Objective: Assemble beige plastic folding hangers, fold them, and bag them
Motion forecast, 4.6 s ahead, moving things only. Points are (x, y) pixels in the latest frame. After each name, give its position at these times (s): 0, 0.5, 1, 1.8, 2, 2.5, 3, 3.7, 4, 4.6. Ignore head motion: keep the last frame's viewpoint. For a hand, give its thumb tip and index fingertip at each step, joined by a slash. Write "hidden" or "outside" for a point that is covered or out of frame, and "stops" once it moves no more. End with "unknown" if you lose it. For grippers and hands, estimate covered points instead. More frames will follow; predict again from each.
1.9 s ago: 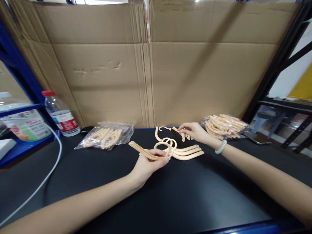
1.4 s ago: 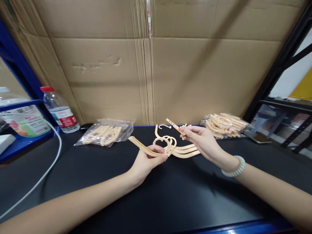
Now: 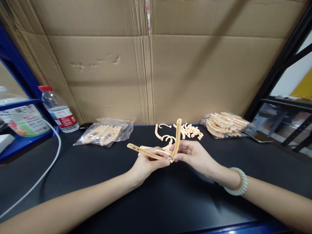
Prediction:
beige folding hanger: (163, 157) (166, 155) (166, 143) (172, 156) stops
left hand: (173, 162)/(172, 160) (170, 159)/(167, 158) (159, 143)/(155, 141) (150, 158)/(149, 158) (148, 158)/(148, 158) (154, 161)/(152, 161) (154, 161)/(151, 163) (155, 161)/(151, 163) (154, 160)/(151, 163) (155, 155)/(152, 158)
right hand: (172, 159)/(170, 152) (169, 160)/(169, 154) (186, 142)/(188, 140) (197, 158)/(199, 153) (197, 159)/(199, 155) (194, 156)/(197, 152) (189, 143)/(196, 145) (190, 138)/(196, 142) stops

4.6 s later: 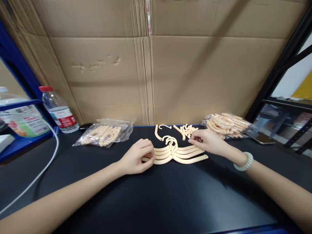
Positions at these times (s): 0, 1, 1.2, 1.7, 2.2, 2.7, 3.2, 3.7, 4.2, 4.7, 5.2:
beige folding hanger: (156, 133) (157, 134) (157, 134) (153, 129) (149, 141) (154, 157) (158, 160) (161, 157) (158, 157) stops
beige hanger hook: (164, 125) (164, 126) (163, 126) (166, 121) (183, 124) (181, 139) (182, 143) (180, 144) hidden hidden hidden
left hand: (154, 156)/(152, 159) (158, 130)/(155, 127) (157, 131)/(154, 129) (156, 130)/(153, 127) (155, 145)/(154, 143) (160, 160)/(155, 158) (162, 164)/(161, 161) (165, 157)/(159, 151) (170, 160)/(166, 158) stops
right hand: (189, 140)/(196, 145) (167, 127)/(169, 125) (166, 128)/(167, 124) (168, 123)/(170, 122) (179, 138)/(184, 140) (177, 157)/(175, 158) (175, 159)/(177, 159) (174, 158)/(175, 159) (186, 136)/(180, 133) (186, 138)/(182, 142) (194, 127)/(192, 124)

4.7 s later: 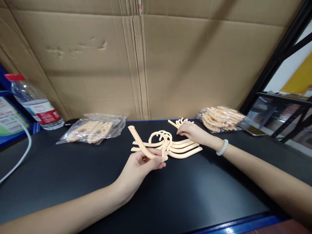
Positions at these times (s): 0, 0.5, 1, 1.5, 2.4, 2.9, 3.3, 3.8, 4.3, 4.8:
beige folding hanger: (170, 153) (170, 153) (170, 153) (170, 153) (170, 153) (170, 153) (170, 153) (169, 155) (160, 145) (153, 132)
beige folding hanger: (150, 154) (149, 155) (148, 155) (161, 161) (162, 160) (163, 141) (170, 161) (169, 162) (160, 149) (153, 134)
beige hanger arm: (175, 125) (178, 123) (177, 123) (178, 142) (176, 142) hidden hidden hidden hidden hidden
stack of beige hangers: (169, 146) (169, 146) (169, 146) (169, 146) (169, 146) (169, 146) (169, 146) (168, 145) (161, 139) (154, 127)
left hand: (165, 157)/(162, 155) (165, 158)/(163, 155) (165, 162)/(161, 157) (167, 165)/(164, 164) (166, 163)/(163, 161) (148, 145)/(145, 142) (147, 168)/(148, 166) (158, 180)/(166, 158) (157, 165)/(154, 143) (151, 141)/(148, 129)
right hand: (181, 133)/(177, 136) (190, 120)/(188, 118) (178, 142)/(176, 130) (168, 160)/(166, 154) (163, 163)/(161, 157) (190, 139)/(192, 135) (198, 156)/(196, 152) (188, 166)/(179, 147) (170, 150)/(170, 136) (159, 136)/(161, 125)

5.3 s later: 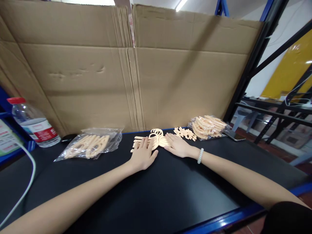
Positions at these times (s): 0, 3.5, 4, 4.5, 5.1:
beige folding hanger: (157, 146) (155, 146) (155, 146) (154, 146) (147, 145)
small beige hook clip: hidden hidden hidden (183, 125) (176, 128)
left hand: (157, 151)/(153, 140) (148, 161)/(149, 151) (147, 160)/(148, 152) (143, 157)/(146, 156) (137, 156)/(142, 151)
right hand: (164, 147)/(165, 136) (217, 195)/(202, 192) (185, 135)/(179, 138) (186, 126)/(182, 126) (178, 140)/(180, 138)

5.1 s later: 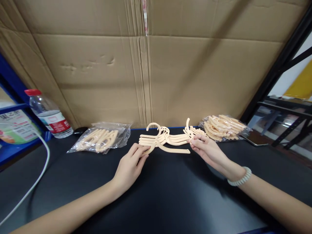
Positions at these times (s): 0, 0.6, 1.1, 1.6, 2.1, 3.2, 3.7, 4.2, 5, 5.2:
beige folding hanger: (156, 144) (156, 145) (159, 149) (158, 146) (151, 143) (160, 147) stops
small beige hook clip: (188, 127) (193, 142) (192, 143) (192, 144) (203, 137) (214, 162) (216, 165) (214, 160) stops
smartphone: (255, 138) (255, 138) (255, 138) (255, 138) (255, 138) (263, 147) (262, 146) (263, 145) stops
left hand: (146, 154)/(151, 149) (145, 154)/(150, 150) (146, 155)/(152, 152) (146, 155)/(151, 150) (146, 154)/(151, 149) (150, 159)/(154, 155) (151, 159)/(156, 155) stops
right hand: (191, 141)/(192, 138) (190, 146)/(190, 148) (189, 150)/(191, 151) (186, 148)/(191, 148) (201, 150)/(192, 142) (245, 140)/(253, 144) (257, 136)/(258, 139) (264, 143)/(257, 136) (270, 150)/(264, 138) (271, 152)/(263, 137)

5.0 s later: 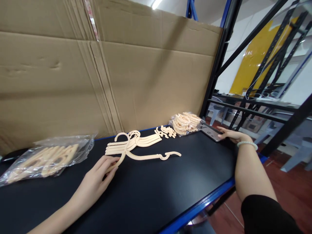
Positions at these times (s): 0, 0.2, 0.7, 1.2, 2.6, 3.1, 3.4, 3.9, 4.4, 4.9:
beige folding hanger: (136, 144) (136, 144) (136, 144) (136, 144) (136, 144) (135, 148) (132, 147) (123, 140) (124, 144) (125, 150)
beige folding hanger: (126, 152) (126, 152) (126, 152) (126, 152) (128, 170) stops
small beige hook clip: hidden hidden hidden hidden hidden hidden hidden (161, 132) (164, 131) (163, 126)
left hand: (117, 167)/(121, 162) (116, 167)/(121, 162) (116, 167)/(121, 162) (116, 167)/(120, 162) (113, 166)/(117, 161) (113, 159)/(117, 156) (113, 156)/(114, 159) (109, 157)/(109, 155) (108, 161)/(114, 157) (107, 163)/(111, 162)

